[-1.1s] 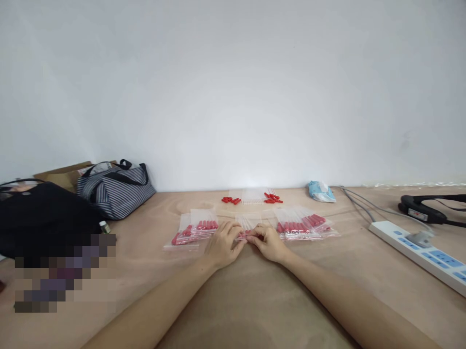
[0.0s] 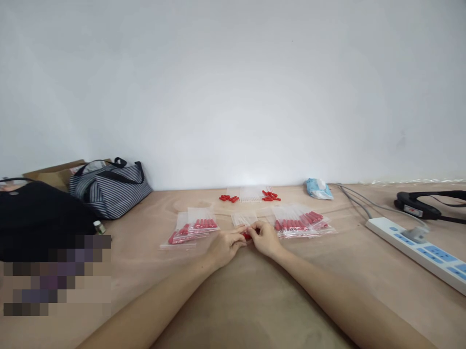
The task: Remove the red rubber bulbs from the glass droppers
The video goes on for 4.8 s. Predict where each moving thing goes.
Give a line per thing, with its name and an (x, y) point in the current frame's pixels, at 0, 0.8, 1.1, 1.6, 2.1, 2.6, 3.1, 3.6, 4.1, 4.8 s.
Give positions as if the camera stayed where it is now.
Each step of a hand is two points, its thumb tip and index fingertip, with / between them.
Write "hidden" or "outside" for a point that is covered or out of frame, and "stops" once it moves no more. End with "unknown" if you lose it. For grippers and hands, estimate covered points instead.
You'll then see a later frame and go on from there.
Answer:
clear zip bag: (245, 227) (246, 244) (244, 238) (240, 241) (241, 243) (241, 244) (240, 243) (240, 241) (239, 242) (233, 231)
bunch of red-bulb glass droppers: (245, 231) (247, 247) (248, 242) (243, 243) (244, 245) (245, 246) (249, 241) (253, 241) (252, 242) (270, 220)
left hand: (243, 242)/(247, 248) (248, 259)/(245, 229) (242, 249)/(243, 239) (237, 247)/(234, 239) (241, 253)/(244, 234) (241, 253)/(244, 234) (240, 252)/(242, 233) (239, 251)/(241, 233) (239, 250)/(240, 233) (232, 240)/(229, 229)
right hand: (249, 229)/(248, 236) (266, 239)/(263, 245) (258, 233)/(256, 233) (251, 252)/(246, 232) (252, 254)/(251, 242) (253, 255)/(256, 243) (254, 249)/(256, 239) (253, 249)/(251, 245) (254, 253)/(254, 244) (270, 217)/(273, 214)

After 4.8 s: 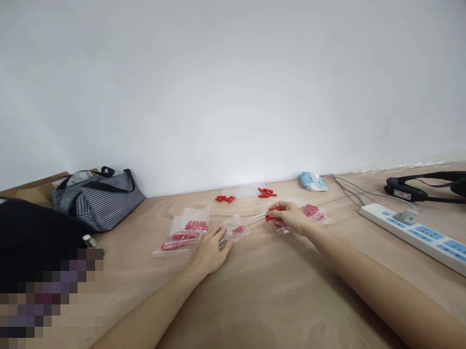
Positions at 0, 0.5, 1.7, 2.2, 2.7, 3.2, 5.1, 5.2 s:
clear zip bag: (232, 232) (235, 234) (236, 234) (235, 236) (238, 241) (235, 236) (166, 225) (164, 230)
bunch of red-bulb glass droppers: (268, 217) (262, 223) (262, 226) stops
red-bulb glass dropper: (235, 231) (239, 234) (240, 234) (240, 234) (244, 240) (272, 207) hidden hidden
left hand: (232, 241)/(228, 230) (232, 241)/(233, 234) (232, 243)/(234, 233) (232, 241)/(235, 233) (236, 249)/(241, 235) (238, 253)/(236, 230) (152, 223)/(157, 221) (148, 229)/(153, 227)
right hand: (267, 215)/(270, 211) (264, 227)/(258, 224) (267, 229)/(264, 227) (264, 229)/(261, 229) (252, 242)/(254, 241) (277, 204)/(276, 205) (258, 247)/(252, 246) (258, 247)/(253, 246)

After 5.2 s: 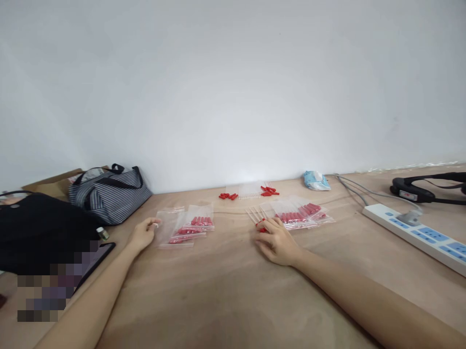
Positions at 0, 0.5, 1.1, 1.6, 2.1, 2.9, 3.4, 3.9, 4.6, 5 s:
clear zip bag: (170, 224) (161, 230) stops
clear zip bag: (201, 217) (201, 218) (228, 224) stops
bunch of red-bulb glass droppers: (200, 220) (201, 220) (231, 225) (233, 225) (232, 225) (233, 227) stops
left hand: (154, 223)/(159, 222) (187, 229)/(199, 221) (233, 234)/(235, 236) (232, 233)/(236, 236) (233, 237)/(239, 235) (235, 235)/(239, 241) (235, 235)/(235, 239) (234, 234)/(235, 239) (234, 238)/(236, 240) (233, 237)/(234, 244)
right hand: (259, 243)/(254, 242) (274, 236)/(264, 229) (264, 228)/(263, 221) (264, 228)/(267, 225) (262, 229)/(257, 227) (244, 234)/(245, 235) (243, 238)/(240, 238) (241, 235)/(241, 237) (239, 238)/(238, 241) (237, 237)/(237, 241)

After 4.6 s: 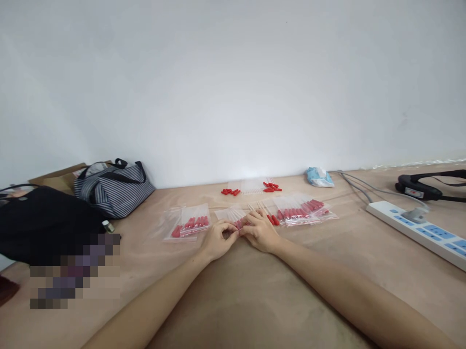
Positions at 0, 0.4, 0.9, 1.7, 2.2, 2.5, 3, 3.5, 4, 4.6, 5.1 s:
clear zip bag: (232, 221) (232, 221) (236, 225) (234, 241) (233, 241) (232, 241) stops
bunch of red-bulb glass droppers: (235, 223) (234, 224) (236, 230) (236, 243) (235, 241) (236, 241) (237, 241) (241, 238) (247, 237) (268, 228) (269, 205)
left hand: (237, 232)/(239, 235) (235, 232)/(236, 238) (225, 221)/(227, 226) (233, 249)/(237, 235) (234, 246)/(234, 234) (233, 246)/(234, 235) (230, 248)/(234, 234) (230, 247)/(234, 231) (229, 246)/(233, 230) (229, 247)/(232, 230) (241, 210)/(244, 216)
right hand: (242, 232)/(240, 235) (240, 232)/(240, 235) (246, 236)/(244, 240) (247, 246)/(246, 241) (244, 255)/(244, 239) (244, 253)/(246, 240) (245, 247)/(247, 238) (243, 249)/(247, 240) (249, 242)/(250, 235) (271, 230)/(275, 225) (269, 207)/(270, 208)

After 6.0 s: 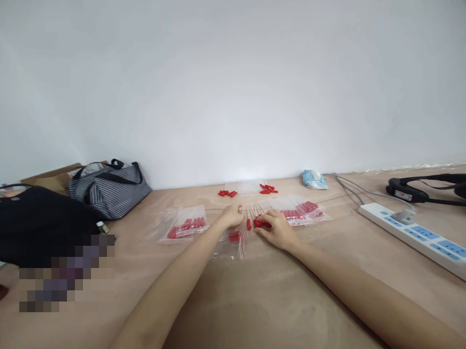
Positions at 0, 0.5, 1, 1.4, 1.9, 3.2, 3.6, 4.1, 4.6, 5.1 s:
clear zip bag: (227, 245) (227, 245) (229, 244) (228, 246) (228, 247) (228, 244) (227, 245) (218, 248) (154, 233) (143, 241)
a few red-bulb glass droppers: (232, 238) (232, 238) (232, 237) (233, 239) (234, 245) (277, 197) (269, 216) hidden hidden hidden
left hand: (245, 216)/(246, 209) (250, 219)/(249, 213) (224, 237)/(231, 233) (222, 252)/(228, 234) (223, 253)/(230, 237) (224, 252)/(227, 239) (219, 234)/(220, 235) (210, 229)/(209, 230) (150, 223)/(147, 224) (186, 232)/(190, 233)
right hand: (258, 228)/(257, 225) (261, 222)/(262, 224) (249, 238)/(250, 238) (241, 246)/(244, 241) (239, 250)/(243, 239) (277, 199)/(275, 195) (273, 220)/(262, 215) (275, 222)/(264, 219) (272, 223)/(262, 223) (269, 222)/(262, 222)

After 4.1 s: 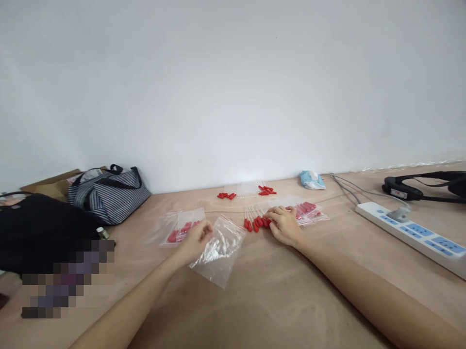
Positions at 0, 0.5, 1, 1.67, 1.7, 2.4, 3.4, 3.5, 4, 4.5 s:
clear zip bag: (218, 251) (154, 238) (143, 246) stops
clear zip bag: (191, 222) (191, 222) (192, 223) (223, 228) (223, 228) (222, 227) (220, 227) (220, 226) (222, 229) (227, 235)
left hand: (210, 232)/(209, 233) (150, 228)/(148, 228) (186, 236)/(190, 237) (225, 241)/(226, 245) (225, 241)/(226, 244) (226, 236)/(227, 241) (223, 233)/(224, 241) (223, 234)/(224, 241) (220, 234)/(221, 241) (217, 233)/(223, 226)
right hand: (274, 224)/(264, 221) (271, 225)/(262, 224) (269, 223)/(261, 223) (235, 237)/(237, 239) (235, 237)/(238, 239) (236, 233)/(237, 235) (225, 237)/(226, 238) (225, 237)/(227, 238) (225, 245)/(227, 249) (239, 247)/(237, 253)

